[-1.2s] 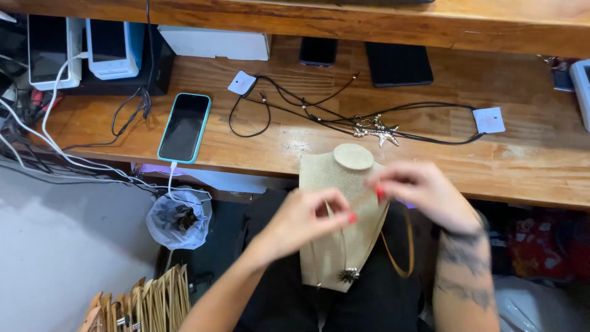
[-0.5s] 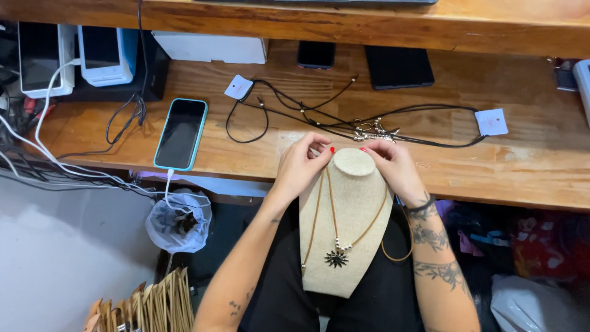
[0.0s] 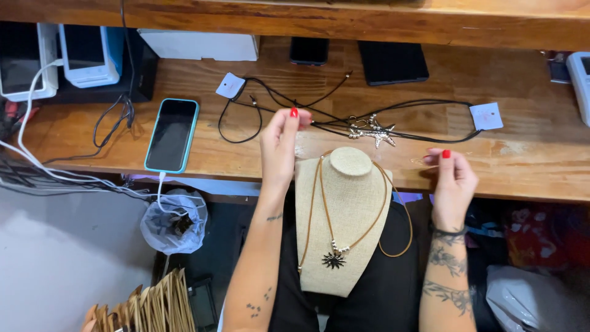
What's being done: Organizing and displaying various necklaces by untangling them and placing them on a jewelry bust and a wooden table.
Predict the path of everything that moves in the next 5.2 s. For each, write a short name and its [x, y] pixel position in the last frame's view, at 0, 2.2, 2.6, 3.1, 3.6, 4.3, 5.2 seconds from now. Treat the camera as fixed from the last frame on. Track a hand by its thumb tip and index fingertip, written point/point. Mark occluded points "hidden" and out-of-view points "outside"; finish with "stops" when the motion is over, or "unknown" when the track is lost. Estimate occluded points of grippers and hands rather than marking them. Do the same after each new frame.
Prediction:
black cord necklace with heart pendant: [412, 120] [447, 242] [354, 217] [344, 211] [342, 224] stops
black cord necklace with starfish pendant: [295, 106] [295, 106] [295, 106] [295, 106] [295, 106] [303, 109] [420, 83]
left hand: [295, 109]/[310, 113] [402, 282]/[452, 278] [343, 293]/[346, 275] [341, 292]/[336, 275] [306, 280]/[310, 280] [251, 92]/[222, 76] [423, 81]/[416, 17]

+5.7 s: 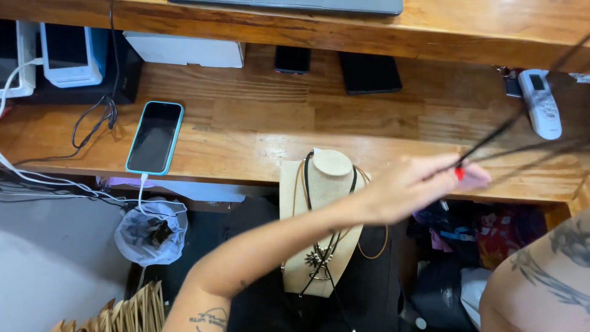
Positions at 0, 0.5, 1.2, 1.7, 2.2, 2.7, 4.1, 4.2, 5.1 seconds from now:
black cord necklace with starfish pendant: [498, 148] [438, 283] [430, 282] [333, 204] [327, 213] [322, 220] [322, 212] [322, 212] [320, 207]
left hand: [462, 177]/[486, 177] [381, 298]/[402, 295] [345, 320]/outside [316, 294]/[320, 268] [323, 296]/[327, 280] [310, 291]/[307, 289] [308, 138]/[311, 141] [312, 139]/[316, 140] [320, 139]/[325, 131]

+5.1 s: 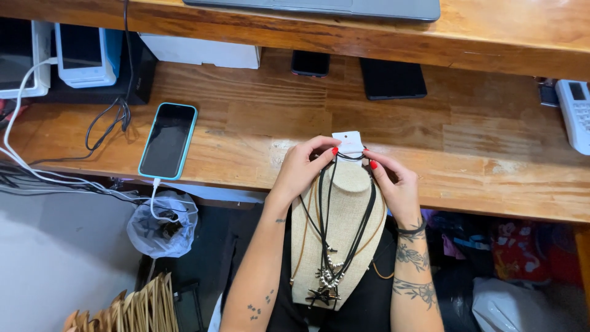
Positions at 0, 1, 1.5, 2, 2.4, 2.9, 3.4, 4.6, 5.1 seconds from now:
black cord necklace with starfish pendant: [334, 221] [336, 215] [343, 229] hidden [412, 271] [354, 142] [366, 137] [365, 145] [365, 145]
left hand: [337, 151]/[343, 142] [336, 145]/[337, 136] [333, 165]/[344, 146] [322, 238]/[427, 272] [300, 271]/[325, 286] [282, 137]/[282, 156] [309, 131]/[305, 133] [330, 166]/[326, 165] [337, 164]/[341, 160]
right hand: [371, 161]/[364, 150] [392, 153]/[388, 134] [365, 160]/[370, 160] [450, 173]/[472, 169] [562, 120]/[575, 97] [452, 122]/[453, 123] [444, 128]/[446, 136] [435, 139]/[439, 128] [350, 172]/[361, 131]

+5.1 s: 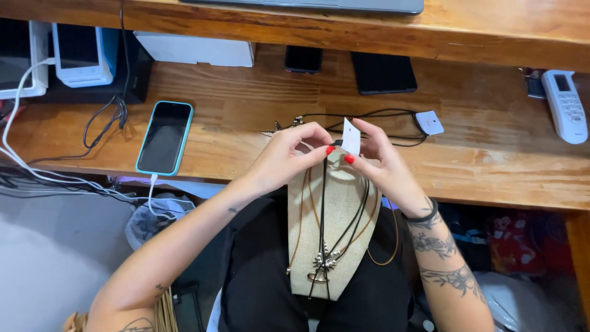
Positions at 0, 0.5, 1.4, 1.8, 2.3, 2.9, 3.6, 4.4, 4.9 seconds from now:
brown cord necklace with sun pendant: [325, 224] [325, 224] [325, 224] [325, 224] [325, 224] [325, 224] [324, 219] [363, 237] [394, 226]
black cord necklace with heart pendant: [336, 219] [336, 233] [368, 159] [335, 134] [311, 132] stops
left hand: [329, 152]/[332, 148] [376, 165]/[356, 172] [301, 83]/[313, 82] [274, 88]/[276, 91] [237, 94]/[231, 104] [289, 144]/[292, 146] [320, 162]/[324, 159] [375, 276]/[406, 246] [352, 270]/[375, 252]
right hand: [342, 160]/[352, 120] [376, 172]/[405, 123] [420, 230]/[393, 220] [392, 160]/[385, 157] [398, 155]/[392, 150] [417, 150]/[414, 152] [334, 172]/[326, 146] [409, 217]/[386, 218] [477, 160]/[444, 163]

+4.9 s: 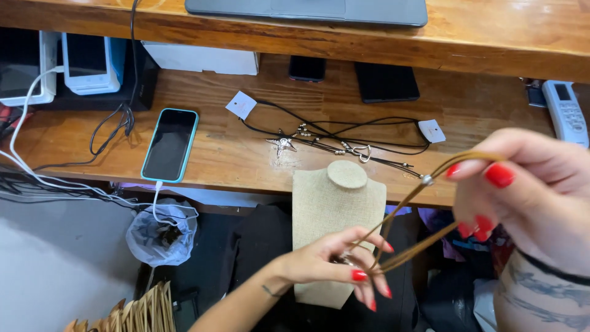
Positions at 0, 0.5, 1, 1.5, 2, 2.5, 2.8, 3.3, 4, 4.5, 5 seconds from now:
brown cord necklace with sun pendant: [406, 231] [359, 123] [356, 117] [355, 116] [355, 116] [355, 116] [355, 116] [350, 108] [497, 242] [335, 251] [324, 231]
left hand: [363, 274]/[385, 257] [284, 127]/[302, 140] [315, 110]/[312, 114] [283, 106]/[283, 113] [230, 118]/[249, 135] [235, 119]/[251, 135] [235, 120]/[252, 135] [306, 107]/[310, 113] outside [336, 211]/[342, 206] [321, 159]/[323, 152]
right hand: [490, 167]/[457, 170] [456, 103]/[438, 106] [414, 108]/[414, 107] [427, 110]/[427, 103] [480, 143]/[454, 157] [442, 130]/[443, 132] [406, 115]/[417, 112] [384, 89]/[378, 79] [589, 240]/[567, 217] [375, 208]/[367, 203] [346, 157]/[344, 150]

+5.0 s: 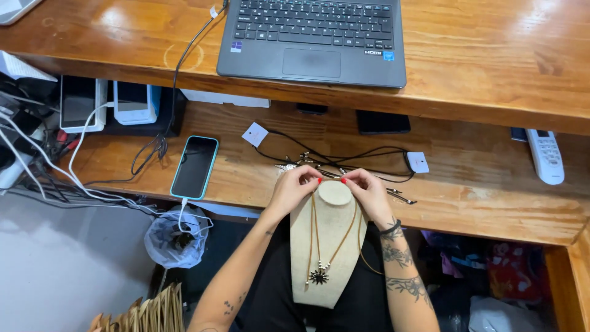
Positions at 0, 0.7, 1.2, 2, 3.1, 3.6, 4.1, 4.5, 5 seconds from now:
black cord necklace with heart pendant: [313, 161] [316, 162] [382, 151] [412, 246] [328, 245] stops
left hand: [320, 182]/[322, 176] [254, 133]/[242, 132] [371, 111]/[367, 112] [428, 153]/[421, 145] [335, 168]/[335, 168] [319, 162]/[322, 165] [323, 164]/[326, 163] [359, 164]/[361, 146] [357, 139]/[362, 141]
right hand: [342, 180]/[340, 174] [372, 194]/[363, 190] [373, 172]/[391, 143] [364, 273]/[353, 261] [339, 295]/[329, 286] [434, 215]/[432, 206] [412, 169]/[430, 171] [406, 157]/[408, 152] [355, 161]/[370, 131]

